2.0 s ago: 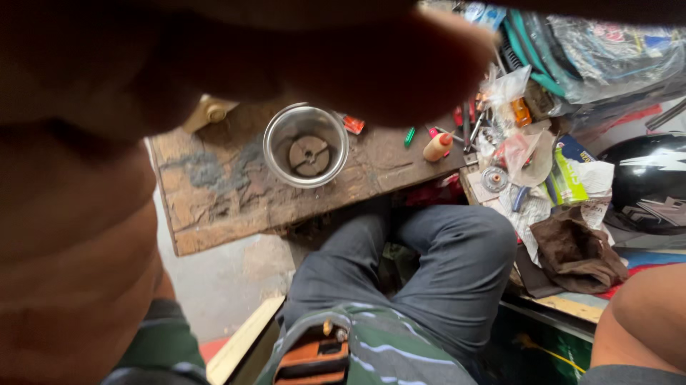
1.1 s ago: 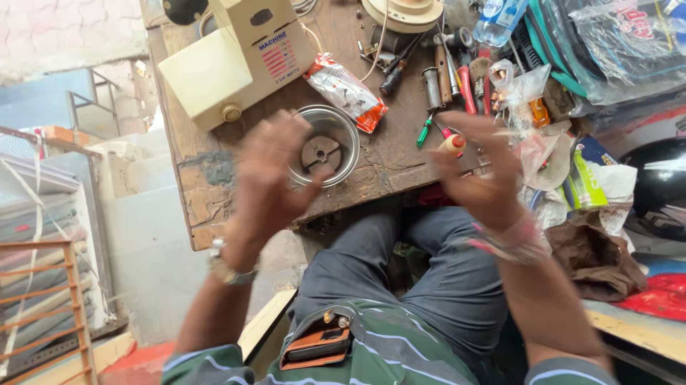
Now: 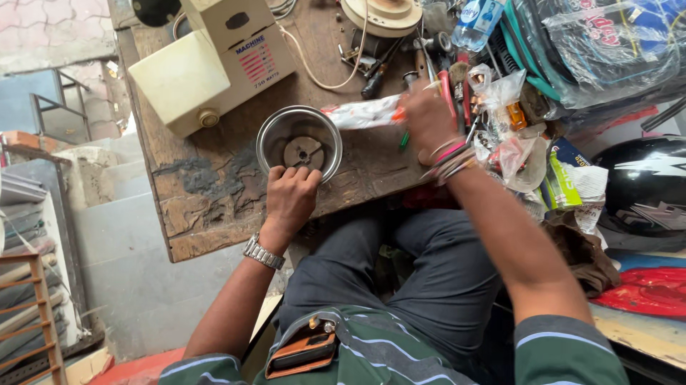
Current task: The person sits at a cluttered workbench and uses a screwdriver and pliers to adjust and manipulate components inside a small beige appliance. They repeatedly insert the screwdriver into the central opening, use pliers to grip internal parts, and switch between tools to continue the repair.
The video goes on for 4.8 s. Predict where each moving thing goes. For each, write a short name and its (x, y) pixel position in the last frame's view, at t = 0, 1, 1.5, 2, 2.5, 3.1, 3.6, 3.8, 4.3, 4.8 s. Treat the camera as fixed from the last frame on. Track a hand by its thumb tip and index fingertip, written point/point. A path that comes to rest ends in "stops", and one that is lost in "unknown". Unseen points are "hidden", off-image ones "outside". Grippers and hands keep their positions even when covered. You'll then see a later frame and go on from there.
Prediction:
steel mixer jar: (299, 145) (323, 75) outside (332, 17) stops
orange and white packet: (367, 112) (371, 122) (377, 108) (375, 109) (400, 112) stops
beige mixer base with cord: (212, 66) (212, 66) (212, 66) (221, 53) (231, 67) (329, 142) (321, 148) (322, 147) (318, 156) (317, 151)
long red screwdriver with green cap: (445, 83) (445, 83) (445, 83) (445, 83) (445, 83) (445, 83) (445, 83) (445, 83) (448, 91) (497, 134)
left hand: (312, 180)/(313, 184) (331, 114)/(323, 115) (324, 23)/(324, 26) outside (245, 29)/(235, 24) (326, 96)/(330, 77) (334, 105)/(333, 88) (331, 99)/(330, 85) (342, 117)/(322, 128) (340, 96)/(330, 86)
right hand: (414, 105)/(410, 101) (374, 129)/(372, 123) (369, 142)/(365, 117) (358, 148)/(355, 125) (362, 148)/(359, 130) (506, 125)/(508, 116) (459, 118)/(462, 118) (465, 114)/(469, 115) (467, 115)/(478, 113) (508, 150)/(517, 146)

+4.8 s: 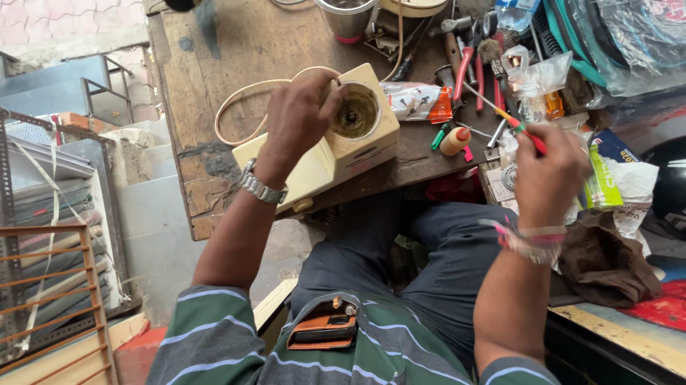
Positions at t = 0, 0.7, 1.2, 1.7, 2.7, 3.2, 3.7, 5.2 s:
long red screwdriver with green cap: (514, 124) (384, 228) (361, 234) (392, 239) (451, 179) (441, 190) (434, 186) (433, 197)
red-handled pliers: (469, 66) (469, 66) (461, 65) (538, 25) (624, 302) (628, 349) (624, 346) (610, 373)
left hand: (339, 88)/(330, 77) (405, 240)/(407, 219) (387, 244)/(387, 228) (418, 262)/(424, 237) (480, 218)/(480, 180) (471, 237)/(469, 208) (465, 238)/(460, 207) (463, 262)/(458, 226)
right hand: (521, 143)/(531, 138) (478, 97)/(489, 88) (465, 85)/(477, 79) (537, 82)/(531, 84) (558, 278)/(656, 270) (550, 308)/(621, 289) (543, 313)/(629, 305) (534, 314)/(590, 314)

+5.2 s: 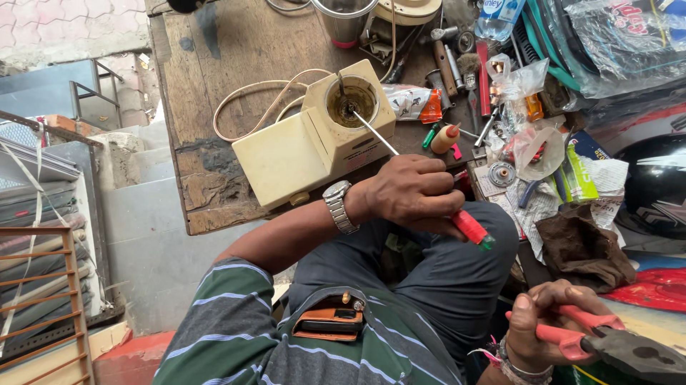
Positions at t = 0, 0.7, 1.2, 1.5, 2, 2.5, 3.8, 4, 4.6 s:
beige mixer base with cord: (315, 138) (315, 138) (315, 138) (315, 138) (315, 138) (315, 138) (327, 144) (329, 144) (313, 133)
long red screwdriver with green cap: (429, 188) (422, 191) (419, 185) (426, 202) (336, 135) (295, 249) (321, 102) (325, 80) (336, 72)
red-handled pliers: (595, 340) (593, 342) (462, 247) (524, 225) (475, 118) (471, 129) stops
brown leather phone case: (328, 324) (328, 324) (328, 324) (328, 324) (328, 324) (313, 328) (402, 226) (409, 213) hidden
left hand: (460, 239)/(456, 203) (446, 241)/(444, 206) (443, 233)/(437, 195) (461, 258)/(455, 223) (395, 160)/(365, 150) (325, 311)/(342, 282) unknown
right hand: (525, 294)/(576, 292) (525, 297)/(574, 295) (464, 269)/(492, 260) (484, 236)/(529, 216) (469, 134)/(487, 112) (339, 336)/(337, 316) (409, 233)/(410, 225) (410, 214)/(410, 211) (401, 175)/(410, 169)

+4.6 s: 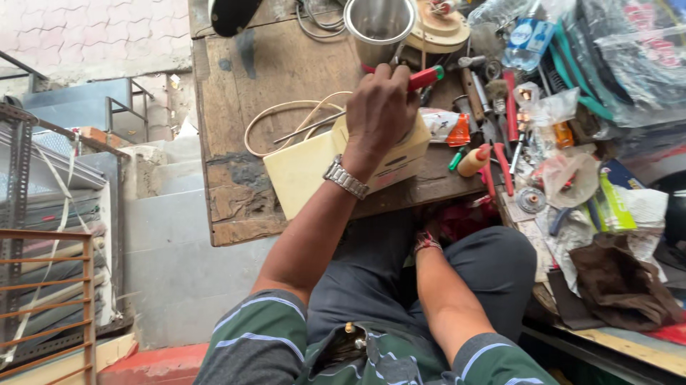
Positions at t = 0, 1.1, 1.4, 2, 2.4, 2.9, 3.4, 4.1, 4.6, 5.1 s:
beige mixer base with cord: (343, 155) (342, 166) (351, 146) (357, 153) (365, 144) (362, 145) (355, 152) (353, 157) (360, 146) (362, 146)
long red screwdriver with green cap: (375, 99) (368, 104) (367, 82) (367, 86) (371, 83) (369, 85) (377, 96) (374, 101) (353, 81) (347, 103)
red-handled pliers: (495, 158) (495, 158) (495, 158) (495, 158) (495, 158) (495, 158) (495, 158) (487, 159) (497, 151) (476, 131)
left hand: (415, 90)/(402, 84) (408, 89)/(392, 86) (412, 74)/(394, 71) (410, 77)/(395, 74) (412, 76)/(399, 73) (410, 78)/(396, 73) (419, 91)/(407, 81) (423, 100)/(410, 89) (386, 68)/(377, 73) (383, 85)/(370, 101)
right hand: (420, 202)/(429, 197) (420, 192)/(433, 183) (419, 193)/(432, 181) (414, 173)/(419, 157) (412, 162)/(420, 152) (408, 165)/(418, 156) (409, 201)/(421, 197) (490, 169)/(502, 155) (497, 160)/(504, 158) unknown

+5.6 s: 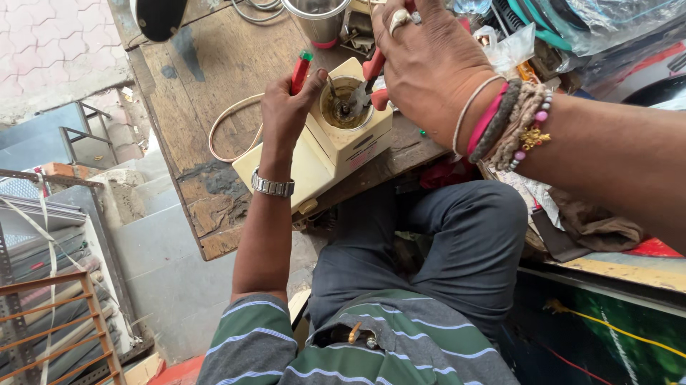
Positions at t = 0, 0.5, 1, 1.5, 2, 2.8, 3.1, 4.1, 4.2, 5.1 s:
long red screwdriver with green cap: (292, 98) (293, 98) (293, 98) (294, 99) (292, 98) (289, 94) (439, 201) (444, 180) (445, 182) (441, 175)
red-handled pliers: (372, 77) (373, 76) (364, 105) (381, 75) (365, 81) (459, 116) (557, 184) (668, 310) (668, 310) (674, 332)
left hand: (323, 73)/(315, 96) (325, 74)/(314, 99) (324, 73)/(314, 98) (325, 73)/(314, 97) (325, 73)/(316, 96) (336, 68)/(313, 74) (490, 237)/(479, 200) (496, 233)/(474, 190) (494, 227)/(477, 188) (486, 206)/(465, 183)
right hand: (400, 83)/(413, 49) (412, 87)/(412, 56) (394, 107)/(413, 98) (401, 78)/(409, 19) (409, 96)/(410, 60) (471, 147)/(475, 128) (515, 217)/(546, 194) (608, 286)/(655, 259) (609, 285)/(656, 258) (620, 309)/(663, 290)

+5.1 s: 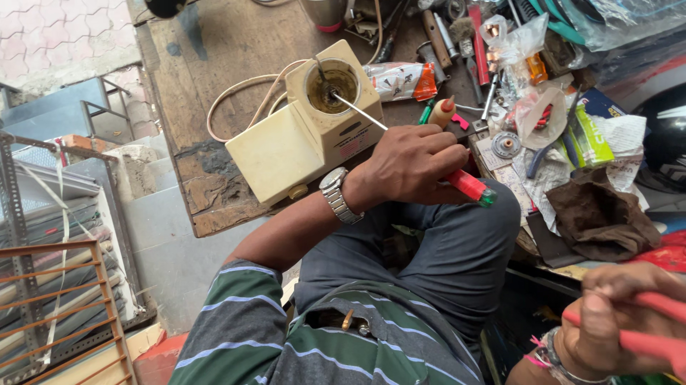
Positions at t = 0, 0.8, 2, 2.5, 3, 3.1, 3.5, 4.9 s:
long red screwdriver with green cap: (423, 157) (424, 162) (417, 158) (413, 159) (423, 171) (432, 164) (428, 156) (464, 73)
red-handled pliers: (648, 326) (594, 278) (594, 353) (588, 357) (578, 286) (592, 287) (629, 301) (648, 301)
left hand: (469, 191)/(447, 167) (482, 171)/(455, 167) (465, 169)/(455, 161) (466, 170)/(447, 167) (474, 185)/(465, 170) (480, 189)/(469, 174) (474, 170)/(463, 160) (526, 87)/(520, 47)
right hand: (599, 303)/(646, 285) (536, 255)/(591, 245) (621, 336)/(625, 347) (571, 313)/(595, 318) (511, 256)/(554, 246) (523, 258)/(567, 249) (550, 266)/(600, 259) (592, 264)/(637, 253)

